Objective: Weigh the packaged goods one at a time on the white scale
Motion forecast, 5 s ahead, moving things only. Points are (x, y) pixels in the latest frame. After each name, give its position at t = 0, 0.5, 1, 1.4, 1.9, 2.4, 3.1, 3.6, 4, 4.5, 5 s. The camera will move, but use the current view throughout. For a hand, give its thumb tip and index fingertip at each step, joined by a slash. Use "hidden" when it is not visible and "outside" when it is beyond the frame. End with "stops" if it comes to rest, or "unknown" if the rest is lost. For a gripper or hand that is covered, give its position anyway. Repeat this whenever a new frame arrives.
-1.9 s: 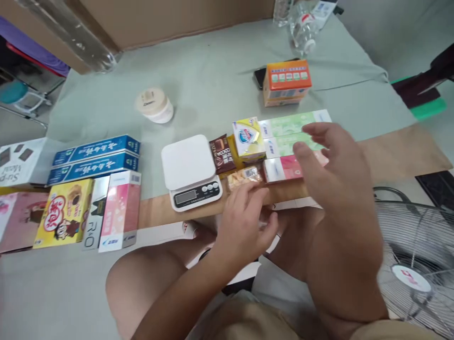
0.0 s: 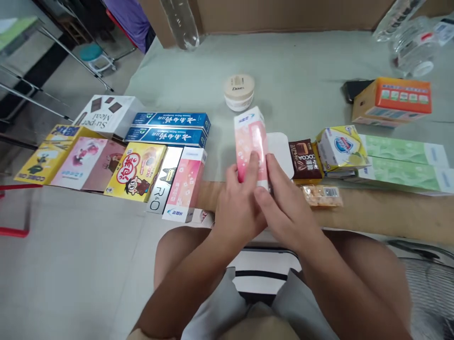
pink toothpaste box: (251, 148) (261, 159) (262, 159) (262, 159) (245, 145) (217, 136) (221, 128) (217, 123) (218, 146) (215, 122) (215, 122)
green toothpaste box: (406, 175) (406, 175) (406, 175) (406, 175) (406, 175) (406, 175) (406, 175) (406, 175) (406, 175) (406, 175) (419, 171)
left hand: (269, 195)/(256, 155) (265, 203)/(262, 166) (266, 203)/(263, 165) (241, 177)/(246, 161) (219, 183)/(229, 153) (166, 166)/(191, 148) (192, 173)/(199, 164) (191, 178)/(200, 169) (190, 178)/(200, 170) (184, 170)/(191, 163) (282, 203)/(297, 201)
right hand: (255, 186)/(261, 157) (279, 187)/(272, 157) (270, 199)/(261, 166) (254, 203)/(248, 168) (238, 188)/(229, 158) (216, 161)/(211, 154) (219, 153)/(219, 143) (212, 152)/(215, 141) (189, 127)/(188, 115) (192, 132)/(190, 121) (401, 155)/(384, 155)

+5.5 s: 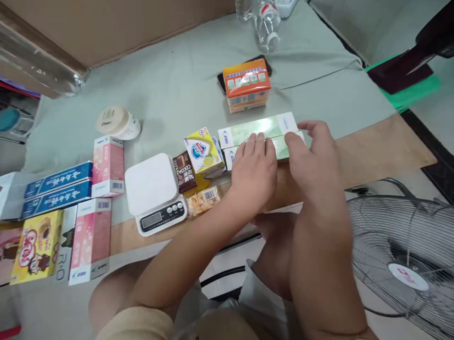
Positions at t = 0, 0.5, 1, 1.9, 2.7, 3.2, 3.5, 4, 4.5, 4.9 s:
green toothpaste box: (279, 149) (279, 160) (193, 104) (139, 196) (65, 188) (96, 173) (99, 170) (94, 172) (90, 167) (90, 167)
left hand: (267, 163)/(267, 141) (273, 166)/(276, 160) (202, 151)/(164, 107) (119, 203)/(124, 197) (0, 252)/(29, 228) (53, 242)/(67, 224) (63, 237)/(79, 224) (69, 237)/(84, 222) (42, 235)/(55, 229) (190, 179)/(196, 174)
right hand: (287, 133)/(294, 129) (288, 134)/(299, 133) (261, 158)/(249, 107) (132, 225)/(135, 197) (46, 220)/(61, 196) (89, 208)/(99, 178) (103, 208)/(101, 177) (100, 211)/(92, 178) (135, 213)/(143, 206) (280, 136)/(282, 126)

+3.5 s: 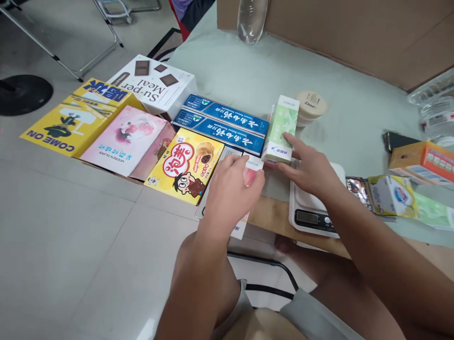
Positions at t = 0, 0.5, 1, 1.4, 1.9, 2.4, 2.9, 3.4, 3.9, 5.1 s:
green toothpaste box: (434, 212) (434, 212) (434, 212) (434, 212) (448, 203) (448, 211) (290, 228) (269, 202) (269, 200) (264, 198)
yellow and white soap box: (394, 196) (394, 196) (394, 196) (394, 196) (394, 196) (394, 196) (394, 196) (394, 196) (394, 196) (432, 186)
left hand: (256, 170)/(253, 165) (253, 172)/(252, 165) (297, 168)/(301, 169) outside (422, 203)/(434, 198) outside/(427, 210) (295, 279)/(292, 254) (266, 262)/(271, 260) (270, 249)/(268, 254) outside/(415, 197)
right hand: (274, 164)/(280, 135) (275, 166)/(282, 132) (426, 219)/(415, 214) outside outside outside (298, 232)/(296, 198) (274, 245)/(273, 202) (278, 250)/(271, 206) (418, 207)/(417, 182)

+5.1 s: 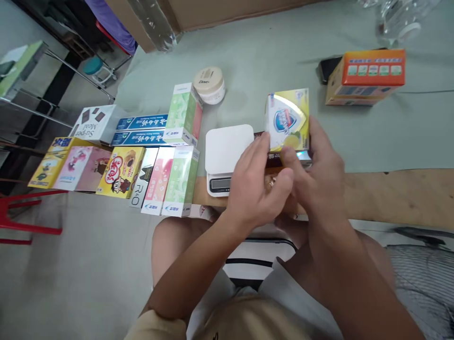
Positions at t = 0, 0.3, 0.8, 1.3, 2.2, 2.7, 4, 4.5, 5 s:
yellow and white soap box: (288, 121) (229, 149) (230, 150) (235, 147) (210, 120) (202, 129) stops
blue and white soap box: hidden (289, 144) (289, 144) (289, 144) hidden hidden (255, 134) (246, 143) (253, 149)
left hand: (287, 169)/(273, 139) (221, 175)/(223, 157) (214, 172)/(206, 153) (232, 175)/(218, 147) (217, 184)/(206, 154) (228, 178)/(213, 153) (228, 174)/(220, 154) (232, 179)/(221, 157) (234, 178)/(221, 156)
right hand: (282, 147)/(296, 120) (227, 165)/(240, 143) (241, 165)/(247, 146) (244, 165)/(247, 148) (210, 144)/(202, 110) (208, 127)/(203, 106) (251, 147)/(254, 124) (232, 165)/(241, 127) (245, 172)/(242, 135)

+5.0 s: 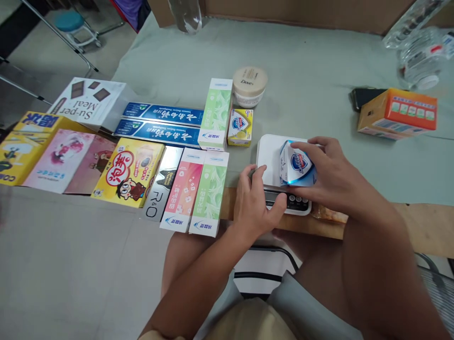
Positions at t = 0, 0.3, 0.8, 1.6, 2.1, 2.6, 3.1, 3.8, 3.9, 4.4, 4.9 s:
blue and white soap box: (297, 164) (279, 114) (239, 119) stops
brown cocoa packet: (317, 174) (317, 174) (330, 171) (344, 168) (385, 161) (307, 163) (267, 168) (237, 165) stops
left hand: (283, 195)/(264, 167) (281, 196)/(260, 167) (281, 197)/(261, 167) (301, 209)/(282, 170) (295, 205)/(276, 171) (293, 208)/(277, 175) (289, 253)/(291, 228) (273, 270)/(274, 251) (276, 267)/(276, 249) (312, 226)/(303, 203) (317, 201)/(297, 173)
right hand: (288, 188)/(290, 148) (264, 150)/(275, 100) (235, 141)/(239, 98) (339, 174)/(354, 159) (391, 166)/(395, 152) (312, 166)/(316, 155) (263, 180)/(263, 168) (244, 180)/(236, 172) (243, 179)/(235, 170) (346, 178)/(349, 165) (342, 177)/(359, 155)

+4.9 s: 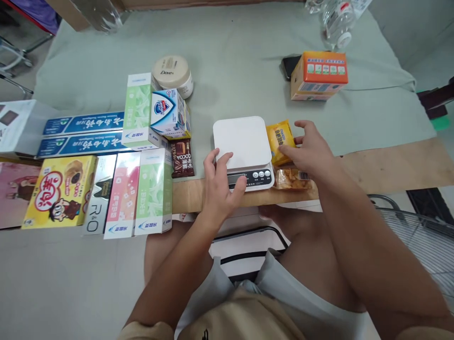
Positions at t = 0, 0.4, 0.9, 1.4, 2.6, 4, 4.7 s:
yellow soap packet: (281, 143) (273, 129) (242, 143) (234, 142) (180, 159) stops
clear-wrapped pastry snack: (292, 178) (292, 178) (292, 178) (292, 178) (292, 178) (242, 146) (189, 198)
left hand: (244, 177)/(232, 155) (239, 180)/(228, 156) (239, 181)/(229, 152) (244, 186)/(236, 156) (176, 204)/(175, 192) (229, 203)/(228, 193) (122, 257)/(99, 241)
right hand: (279, 149)/(292, 124) (272, 138)/(286, 113) (252, 141)/(257, 128) (240, 151)/(240, 129) (192, 180)/(187, 158) (245, 161)/(242, 134) (199, 203)/(192, 195)

